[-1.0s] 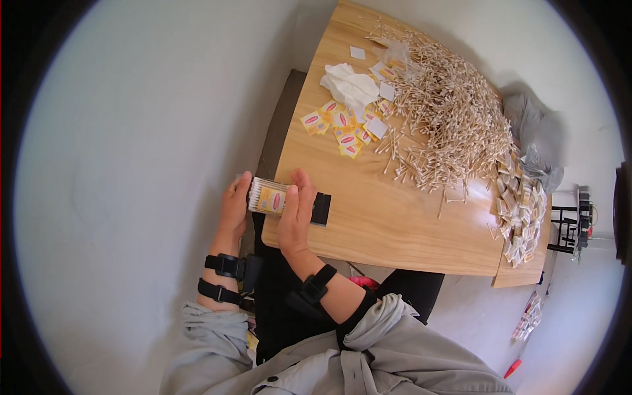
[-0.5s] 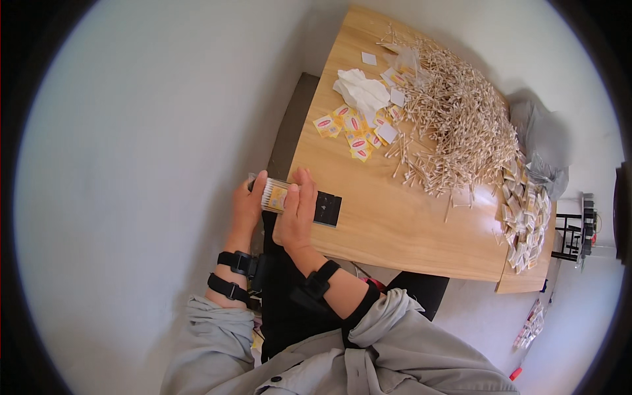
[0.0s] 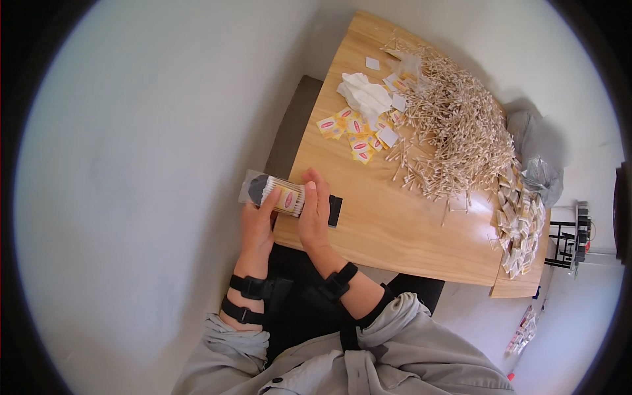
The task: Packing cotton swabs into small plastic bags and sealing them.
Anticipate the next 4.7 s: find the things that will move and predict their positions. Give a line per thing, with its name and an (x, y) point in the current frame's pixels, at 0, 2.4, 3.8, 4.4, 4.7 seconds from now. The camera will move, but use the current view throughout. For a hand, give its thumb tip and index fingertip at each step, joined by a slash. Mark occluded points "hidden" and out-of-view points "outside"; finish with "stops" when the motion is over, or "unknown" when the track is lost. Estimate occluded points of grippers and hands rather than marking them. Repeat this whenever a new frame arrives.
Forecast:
small clear bag of cotton swabs with yellow label: (282, 197) (391, 270) (393, 266) (381, 253) (388, 255)
left hand: (273, 186)/(271, 183) (391, 260)/(390, 250) (404, 258)/(400, 248) (386, 244)/(383, 231) (392, 247)/(392, 236)
right hand: (313, 184)/(313, 169) (415, 277)/(418, 263) (406, 281)/(410, 258) (399, 275)/(401, 268) (404, 274)/(406, 265)

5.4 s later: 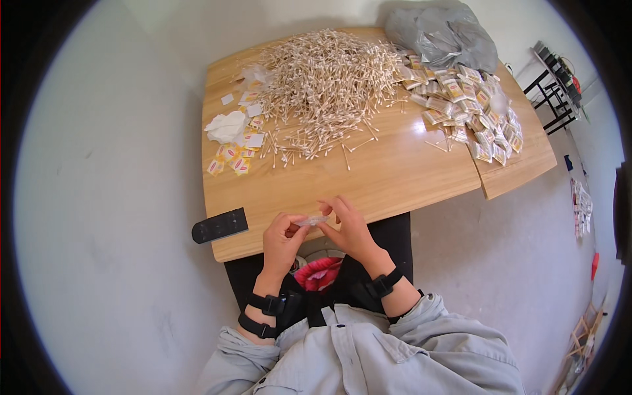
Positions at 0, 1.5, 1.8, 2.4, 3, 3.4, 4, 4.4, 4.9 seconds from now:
left hand: (306, 227)/(305, 217) (306, 229)/(306, 225) (301, 230)/(299, 229) (301, 221)/(302, 227) (303, 220)/(299, 225) (306, 230)/(306, 224) (310, 235)/(305, 223) (301, 226)/(300, 226) (305, 228)/(304, 222)
right hand: (322, 219)/(321, 212) (317, 227)/(315, 222) (324, 224)/(326, 219) (315, 216)/(310, 220) (316, 216)/(312, 221) (318, 211)/(308, 221) (315, 211)/(307, 222) (316, 215)/(307, 219) (313, 223)/(312, 220)

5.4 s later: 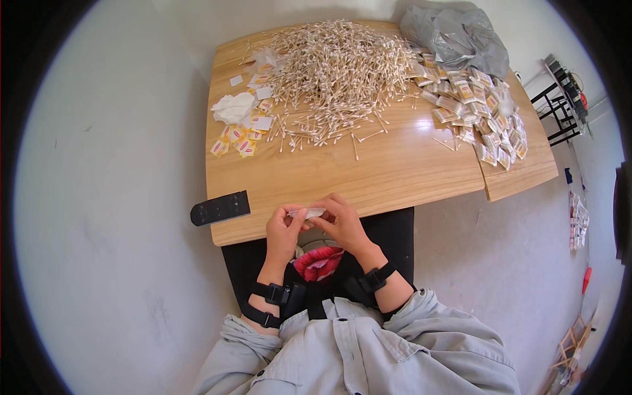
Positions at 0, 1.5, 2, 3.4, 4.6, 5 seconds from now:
small clear bag of cotton swabs with yellow label: (308, 213) (308, 213) (302, 211) (300, 212) (320, 185) (320, 185)
left hand: (303, 210)/(302, 210) (306, 221)/(305, 211) (297, 217)/(298, 205) (307, 215)/(297, 208) (282, 236)/(276, 229) (273, 244)/(268, 236)
right hand: (314, 222)/(311, 208) (321, 208)/(316, 201) (310, 214)/(309, 209) (310, 209)/(293, 205) (344, 313)/(340, 306) (372, 332)/(366, 333)

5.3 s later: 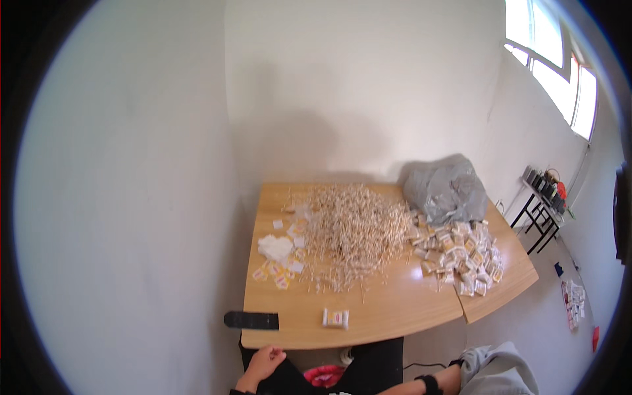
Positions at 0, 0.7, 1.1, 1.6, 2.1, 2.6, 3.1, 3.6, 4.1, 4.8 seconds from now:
right hand: outside outside outside outside outside (351, 380)/(343, 386) (343, 317)/(348, 316) (335, 323)/(338, 312) (340, 335)/(340, 326) (332, 335)/(333, 326)

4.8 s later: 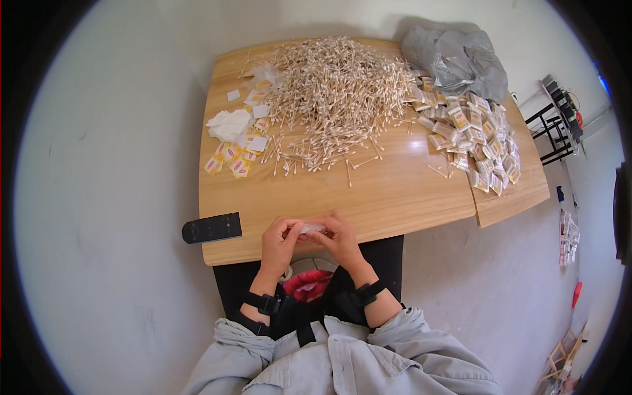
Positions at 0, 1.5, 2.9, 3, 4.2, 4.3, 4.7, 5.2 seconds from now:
small clear bag of cotton swabs with yellow label: (312, 229) (304, 221) (300, 224) (300, 223) (306, 224) (308, 224) stops
left hand: (299, 225)/(302, 225) (293, 211)/(295, 215) (286, 211)/(289, 214) (287, 212)/(290, 215) (305, 221)/(306, 220) (306, 223)/(306, 222) (291, 260)/(294, 259) (314, 290)/(313, 289)
right hand: (310, 234)/(310, 221) (309, 209)/(305, 215) (306, 212)/(305, 213) (306, 213)/(305, 213) (318, 211)/(311, 217) stops

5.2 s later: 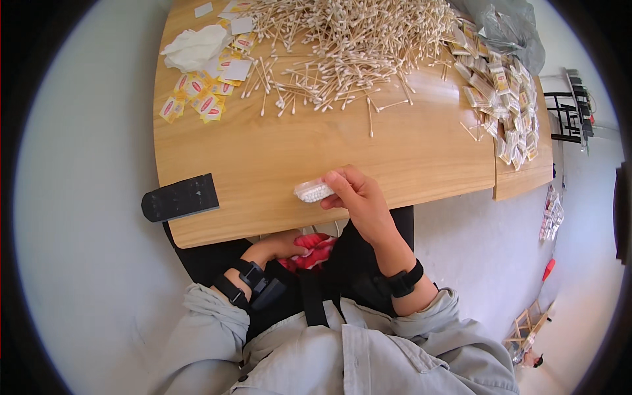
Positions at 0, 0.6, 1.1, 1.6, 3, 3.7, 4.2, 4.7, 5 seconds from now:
small clear bag of cotton swabs with yellow label: (315, 190) (314, 184) (312, 188) (312, 192) (318, 191) (322, 213) (316, 200) (493, 89) hidden
left hand: (309, 255)/(306, 250) (311, 272)/(310, 253) (307, 182)/(305, 185) (305, 189)/(300, 181) (326, 199)/(305, 179) (331, 211)/(326, 191) (290, 191)/(269, 166) (271, 184)/(270, 177) (280, 185)/(280, 178)
right hand: (329, 174)/(318, 182) (329, 170)/(320, 177) (327, 174)/(317, 179) (324, 173)/(317, 182) (334, 191)/(319, 175) (329, 190)/(306, 177) (335, 197)/(326, 197) (420, 135)/(410, 131) (367, 140)/(360, 135)

